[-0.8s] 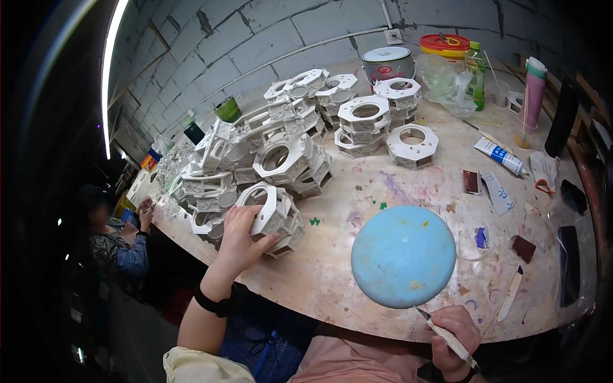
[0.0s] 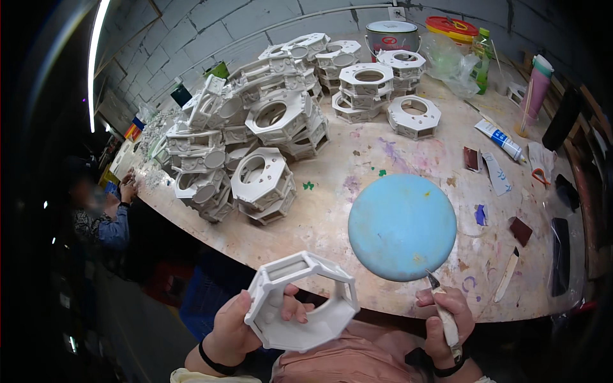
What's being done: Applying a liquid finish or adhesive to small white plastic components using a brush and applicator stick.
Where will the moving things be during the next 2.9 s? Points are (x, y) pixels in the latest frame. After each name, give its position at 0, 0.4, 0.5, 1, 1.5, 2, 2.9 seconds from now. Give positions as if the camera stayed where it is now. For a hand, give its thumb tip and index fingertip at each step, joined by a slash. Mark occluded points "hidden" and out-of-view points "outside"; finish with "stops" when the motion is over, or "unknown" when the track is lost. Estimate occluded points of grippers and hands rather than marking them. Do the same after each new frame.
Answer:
white octagonal plastic frame: (302, 301) (326, 314) (328, 317) (320, 334) (318, 333) (325, 354) (335, 331)
craft knife with taped handle: (445, 316) (394, 340) (386, 344) (383, 341) (364, 352) (370, 336) (411, 317)
left hand: (240, 286)/(293, 284) (285, 289)/(324, 299) (287, 292)/(324, 304) (287, 345)/(327, 322) (320, 369)/(336, 326) (303, 325)/(352, 349) (285, 309)/(326, 317)
right hand: (424, 319)/(433, 295) (359, 362)/(377, 326) (349, 368)/(366, 335) (351, 353)/(367, 310) (335, 363)/(349, 321) (342, 350)/(348, 310) (391, 324)/(399, 281)

